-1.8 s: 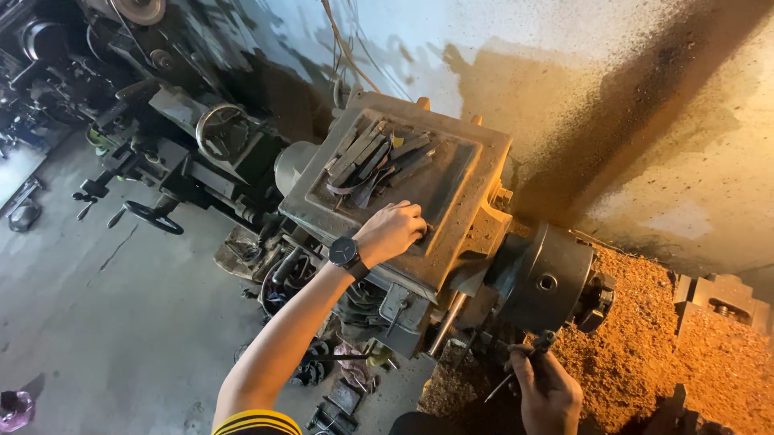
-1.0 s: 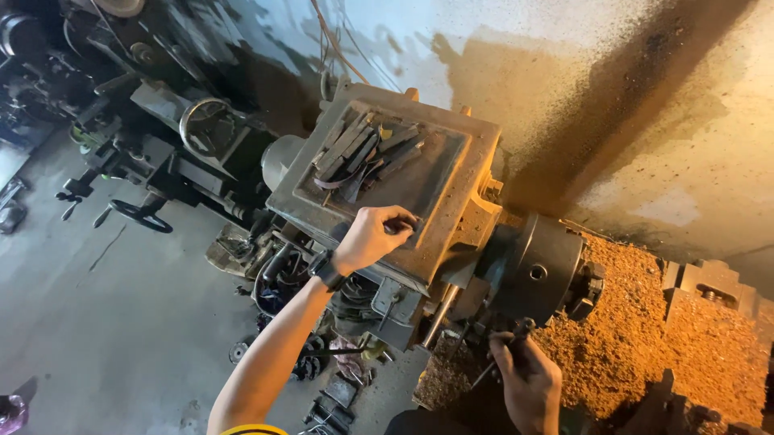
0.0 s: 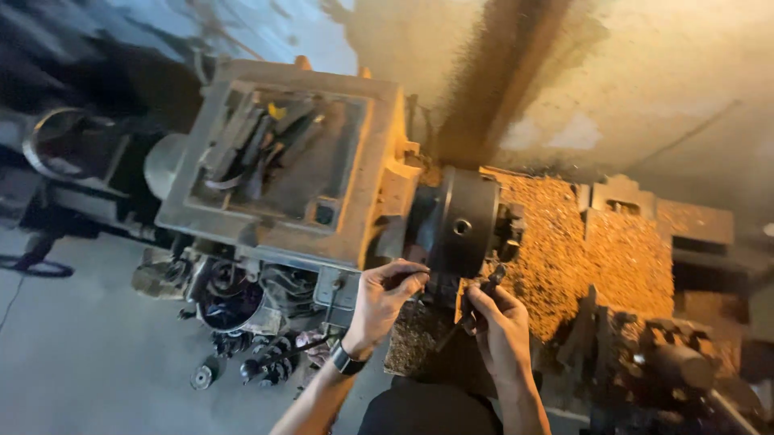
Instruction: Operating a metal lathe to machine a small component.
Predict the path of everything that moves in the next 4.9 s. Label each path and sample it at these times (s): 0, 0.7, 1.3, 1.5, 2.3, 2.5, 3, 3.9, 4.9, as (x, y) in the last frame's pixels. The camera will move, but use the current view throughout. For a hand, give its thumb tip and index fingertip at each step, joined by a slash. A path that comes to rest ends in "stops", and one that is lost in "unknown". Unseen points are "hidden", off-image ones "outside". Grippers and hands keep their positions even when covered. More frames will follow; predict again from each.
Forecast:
T-handle socket wrench: (486, 291) (492, 289) (492, 290) (494, 290) (565, 275) (563, 249) (536, 221) (539, 189) (538, 190)
small metal nut: (424, 275) (457, 291) (458, 293) (459, 292) hidden hidden hidden hidden hidden
round lathe chuck: (466, 225) (466, 225) (466, 225) (466, 225) (458, 204) (453, 201) (447, 205) stops
left hand: (423, 282)/(428, 274) (450, 291)/(455, 289) (453, 294)/(459, 293) (453, 294)/(459, 292) (494, 256)/(490, 251) (493, 231)/(489, 231) (494, 224)/(488, 231) (488, 226)/(486, 234) (496, 218)/(498, 215)
right hand: (476, 290)/(470, 287) (471, 296)/(466, 289) (471, 299)/(467, 291) (472, 299)/(468, 291) (552, 269)/(544, 264) (555, 247)/(546, 244) (523, 218)/(520, 222) (520, 194)/(519, 204) (522, 196)/(517, 198)

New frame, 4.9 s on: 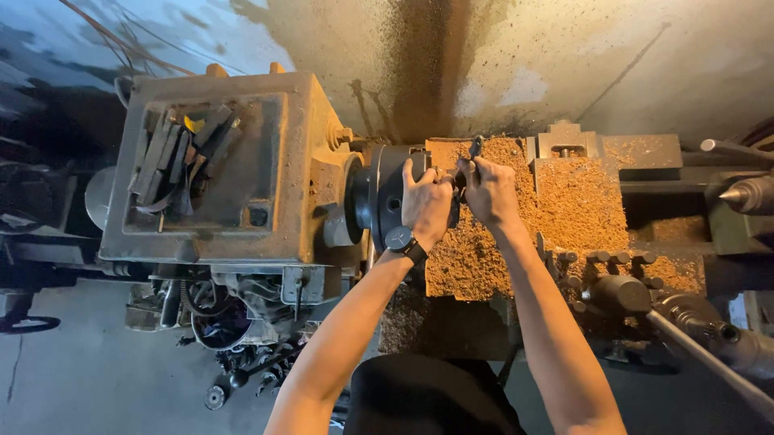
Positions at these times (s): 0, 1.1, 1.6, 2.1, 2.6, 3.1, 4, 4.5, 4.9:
T-handle socket wrench: (474, 152) hidden (242, 152) stops
tool post with long steel locking lever: (628, 295) (628, 295) (628, 295) (628, 295) (619, 293) (614, 291) (613, 286) (608, 278) (600, 249)
left hand: (444, 188)/(446, 185) (338, 312)/(340, 308) (467, 310)/(469, 299) (514, 312)/(501, 277) (538, 321)/(526, 285) (542, 322)/(529, 288) (539, 320)/(527, 287) (528, 314)/(524, 282) (509, 307)/(511, 277)
right hand: (465, 162)/(462, 165) (251, 181)/(234, 164) outside (766, 364)/outside (716, 300)/(716, 286) (683, 324)/(681, 293) (716, 317)/(715, 276) outside (749, 357)/(724, 359)

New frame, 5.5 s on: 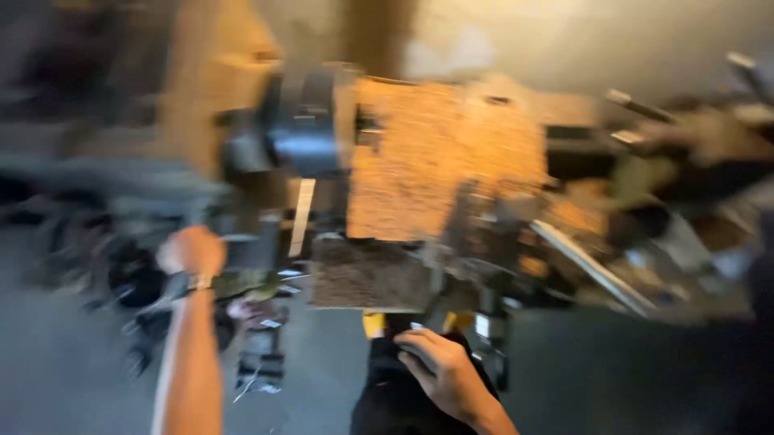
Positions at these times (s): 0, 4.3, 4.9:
cross-slide crank with silver dial: hidden (479, 374) (471, 355)
left hand: (213, 236)/(207, 242) (461, 366)/(441, 355) (472, 364)/(459, 357)

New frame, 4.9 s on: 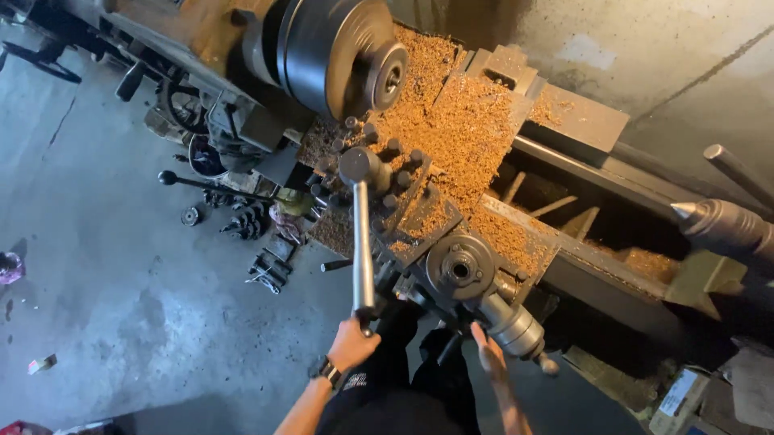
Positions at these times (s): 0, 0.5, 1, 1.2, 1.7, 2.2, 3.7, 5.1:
dark carriage handwheel: (445, 320) (438, 322) (451, 329) (448, 328) (442, 318) (445, 324) (444, 309) (440, 301)
left hand: (374, 334)/(369, 323) (411, 336)/(395, 308) (456, 309)/(435, 298) (441, 302)/(434, 301) (464, 323)/(425, 307) (433, 299)/(428, 299) (437, 294)/(418, 288) (376, 320)/(359, 292)
right hand: (477, 327)/(475, 318) (461, 329)/(475, 315) (460, 333)/(472, 329) (470, 336)/(478, 320) (456, 336)/(464, 336) (460, 338)/(460, 330) (454, 326)/(462, 318) (472, 309)/(466, 312)

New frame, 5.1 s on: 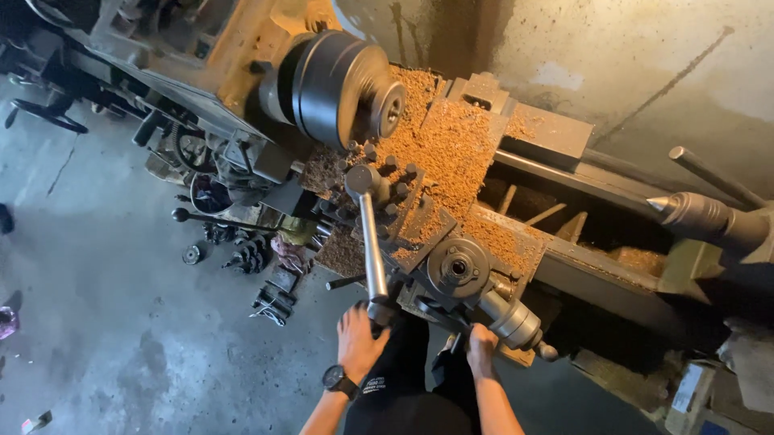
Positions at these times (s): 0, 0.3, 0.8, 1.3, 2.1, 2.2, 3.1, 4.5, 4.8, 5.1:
dark carriage handwheel: (445, 317) (452, 327) (455, 327) (453, 328) (440, 314) (441, 316) (459, 325) (451, 328) stops
left hand: (389, 333)/(370, 307) (434, 333)/(430, 316) (445, 328)/(442, 320) (438, 323)/(437, 313) (464, 332)/(457, 320) (467, 336)/(461, 322) (454, 333)/(448, 327) (376, 341)/(375, 319) (414, 336)/(400, 317) (458, 319)/(419, 309)
right hand: (477, 322)/(472, 326) (481, 330)/(477, 325) (477, 329)/(474, 320) (477, 331)/(476, 327) (471, 317)/(468, 319) (473, 320)/(471, 320) (490, 336)/(494, 336) (473, 340)/(483, 315) (467, 336)/(478, 322) (458, 341)/(470, 333)

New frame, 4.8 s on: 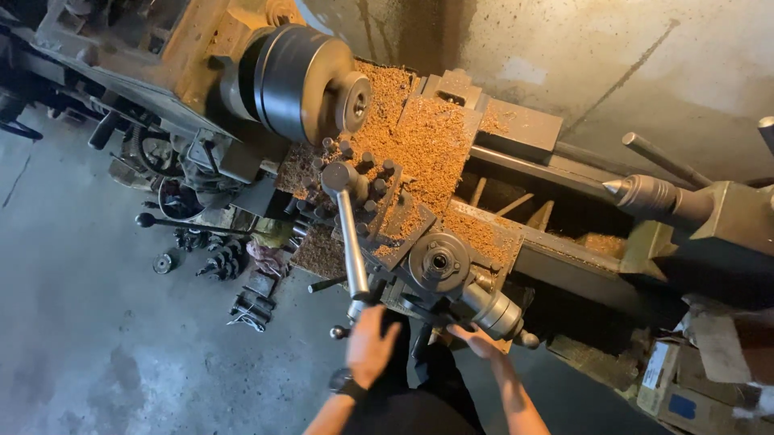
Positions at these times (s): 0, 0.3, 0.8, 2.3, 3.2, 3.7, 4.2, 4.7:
left hand: (398, 329)/(383, 310) (442, 310)/(403, 302) (420, 302)/(409, 303) (426, 308)/(396, 305) (417, 328)/(412, 314) (356, 335)/(341, 313) (359, 338)/(348, 305) (411, 324)/(409, 313)
right hand: (451, 326)/(462, 312) (442, 331)/(454, 323) (455, 338)/(460, 321) (438, 334)/(448, 327) (430, 326)/(443, 336) (404, 319)/(419, 323) (442, 308)/(454, 317) (450, 328)/(457, 323)

